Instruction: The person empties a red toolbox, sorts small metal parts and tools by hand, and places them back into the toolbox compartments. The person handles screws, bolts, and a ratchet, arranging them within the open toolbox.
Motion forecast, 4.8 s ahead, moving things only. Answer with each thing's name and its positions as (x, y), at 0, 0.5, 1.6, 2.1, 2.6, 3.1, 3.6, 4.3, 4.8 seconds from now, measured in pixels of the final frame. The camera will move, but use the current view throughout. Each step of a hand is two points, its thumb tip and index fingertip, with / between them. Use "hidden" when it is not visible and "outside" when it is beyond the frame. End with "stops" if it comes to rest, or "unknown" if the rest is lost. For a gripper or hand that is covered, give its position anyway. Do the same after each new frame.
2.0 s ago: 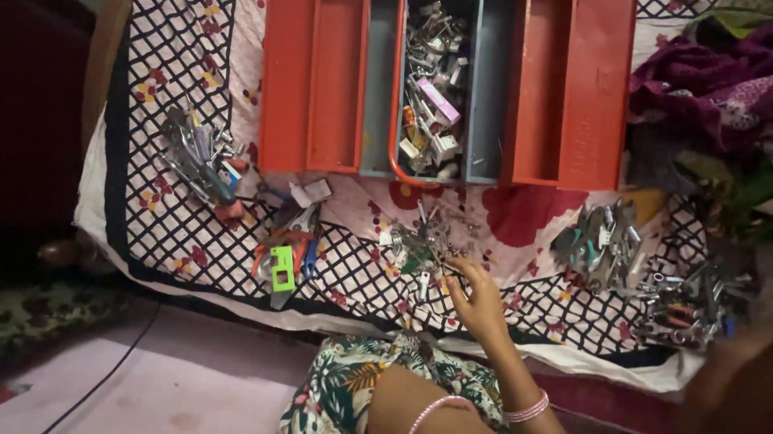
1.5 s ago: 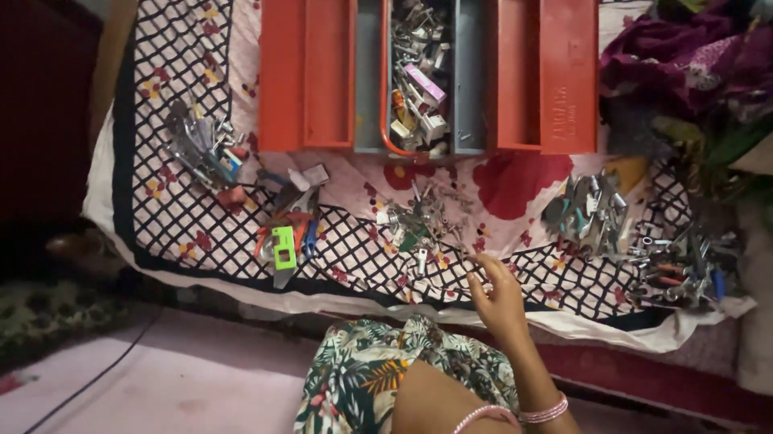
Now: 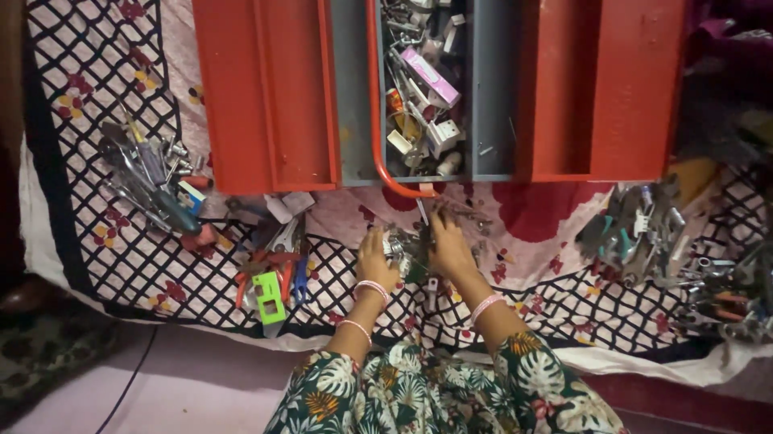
bunch of small metal parts with a green piece: (411, 253) (412, 245) (435, 251) (429, 251) (429, 255) (423, 268) (416, 272) (411, 276) (420, 276)
left hand: (395, 261)/(380, 228) (406, 264)/(390, 233) (429, 281)/(405, 239) (421, 266)/(407, 251) (406, 246)/(418, 254) (403, 253)/(414, 262) (393, 256)/(405, 263) (386, 259)/(401, 267) (388, 261)/(404, 266)
right hand: (431, 249)/(432, 209) (436, 245)/(427, 215) (449, 263)/(454, 237) (426, 279)/(443, 239) (432, 279)/(432, 261) (422, 296)/(417, 267) (426, 273)/(445, 245) (417, 292)/(422, 260) (425, 284)/(426, 273)

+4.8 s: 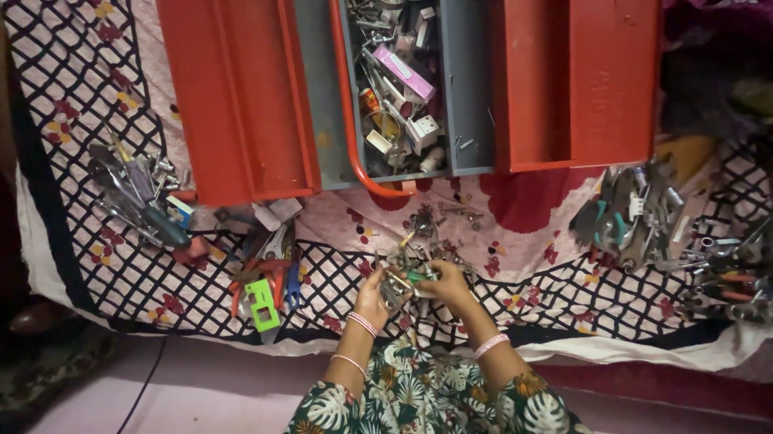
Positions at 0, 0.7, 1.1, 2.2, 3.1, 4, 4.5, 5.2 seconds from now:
bunch of small metal parts with a green piece: (406, 280) (452, 319) (474, 356) (473, 399) (398, 246) outside outside outside
left hand: (379, 264)/(395, 269) (416, 273)/(435, 272) (424, 286)/(443, 282) (422, 295)/(446, 291) (370, 187)/(394, 177) outside outside (347, 228)/(384, 210)
right hand: (418, 286)/(419, 274) (478, 288)/(467, 276) (498, 291)/(482, 282) (499, 313)/(488, 290) (451, 198)/(430, 191) outside outside (450, 218)/(428, 192)

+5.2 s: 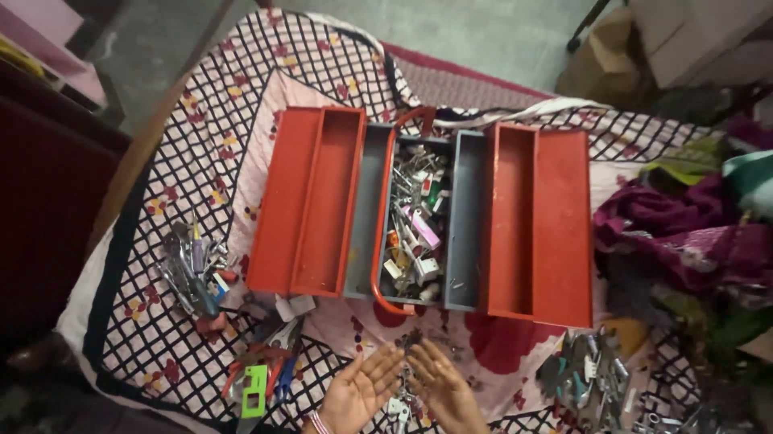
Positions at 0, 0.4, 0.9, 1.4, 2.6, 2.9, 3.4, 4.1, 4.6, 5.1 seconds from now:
handful of screws and bolts: (408, 368) (408, 368) (408, 368) (408, 368) (408, 368) (408, 368) (408, 368) (408, 368) (408, 368) (423, 373)
left hand: (360, 351)/(390, 344) (376, 368)/(409, 360) (420, 428)/(458, 426) outside outside outside outside/(427, 429) (376, 384)/(396, 376) (371, 389)/(382, 382) (407, 380)/(404, 352)
right hand: (438, 362)/(424, 341) (440, 378)/(425, 351) outside/(460, 401) outside outside outside outside/(442, 433) (420, 404)/(414, 388) (418, 413)/(414, 400) (435, 389)/(435, 361)

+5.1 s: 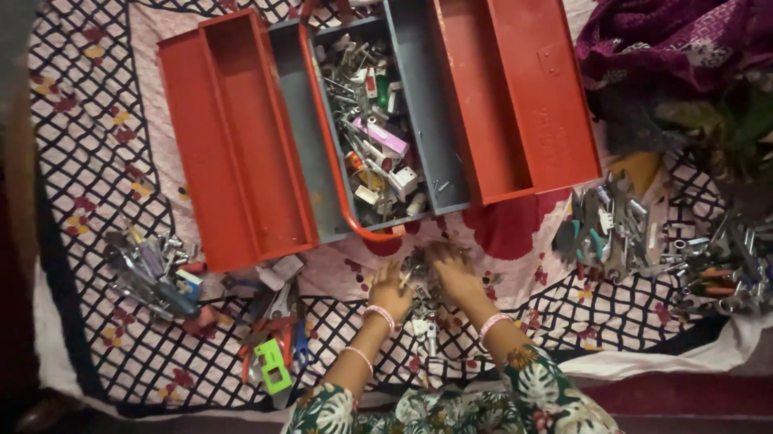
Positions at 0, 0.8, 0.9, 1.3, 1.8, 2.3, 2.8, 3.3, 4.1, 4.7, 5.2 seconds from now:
handful of screws and bolts: (424, 280) (446, 282) (448, 282) (437, 289) (440, 286) (445, 287) (442, 291) (430, 294) (429, 297) (428, 299) (427, 318)
left hand: (411, 289)/(400, 262) (426, 302)/(426, 285) (426, 284)/(424, 267) (416, 282)/(420, 263) (419, 310)/(423, 297) (422, 297)/(419, 271) (417, 289)/(420, 272) (421, 302)/(421, 288) (423, 319)/(419, 296) (422, 316)/(421, 308) (414, 316)/(427, 315)
right hand: (443, 285)/(435, 257) (458, 296)/(455, 282) (461, 258)/(457, 247) (459, 247)/(457, 241) (446, 327)/(435, 303) (460, 318)/(452, 301) (466, 250)/(460, 244) (442, 309)/(432, 282) (438, 322)/(433, 293) (436, 318)/(433, 307) (428, 331)/(428, 317)

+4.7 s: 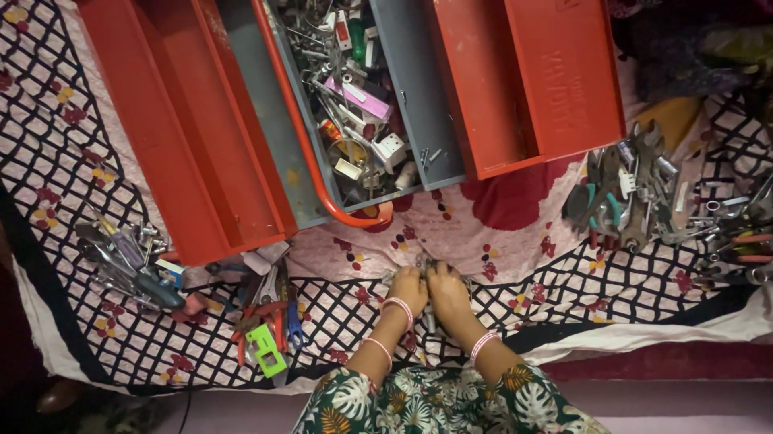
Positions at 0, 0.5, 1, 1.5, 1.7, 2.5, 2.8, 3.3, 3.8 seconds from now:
handful of screws and bolts: (424, 275) (422, 297) (400, 298) (399, 295) (401, 295) (401, 297) (408, 296) (415, 303) (407, 315)
left hand: (421, 283)/(420, 274) (412, 284)/(426, 283) (392, 281)/(401, 284) (385, 278)/(402, 286) (384, 277)/(401, 284) (381, 282)/(401, 286) (383, 282)/(399, 282) (400, 275)/(420, 273) (395, 279)/(409, 280)
right hand: (435, 285)/(432, 274) (426, 304)/(426, 288) (447, 298)/(443, 286) (426, 296)/(432, 264) (424, 299)/(424, 273) (437, 295)/(436, 287) (445, 294)/(448, 274) (418, 320)/(419, 298) (423, 334)/(402, 311)

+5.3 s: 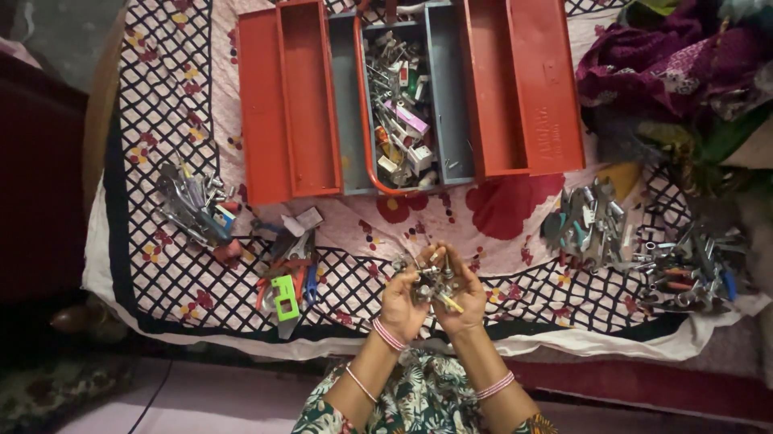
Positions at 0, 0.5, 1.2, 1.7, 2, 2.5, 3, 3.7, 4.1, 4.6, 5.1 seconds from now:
handful of screws and bolts: (432, 283) (426, 277) (416, 225) (399, 116) (384, 79) stops
left hand: (413, 276)/(431, 247) (408, 263)/(416, 244) (383, 219)/(413, 204) (360, 120)/(387, 112) (352, 86)/(377, 89) (336, 135)/(365, 119) (362, 277)/(374, 275) (381, 261)/(379, 249) (383, 264)/(381, 262) (395, 283)/(395, 278) (399, 290)/(402, 265)
right hand: (466, 266)/(449, 246) (467, 261)/(446, 243) (455, 224)/(436, 206) (436, 118)/(417, 111) (429, 87)/(409, 85) (452, 129)/(436, 119) (450, 274)/(447, 268) (423, 258)/(422, 249) (413, 257)/(410, 248) (434, 281)/(425, 267) (427, 284)/(412, 259)

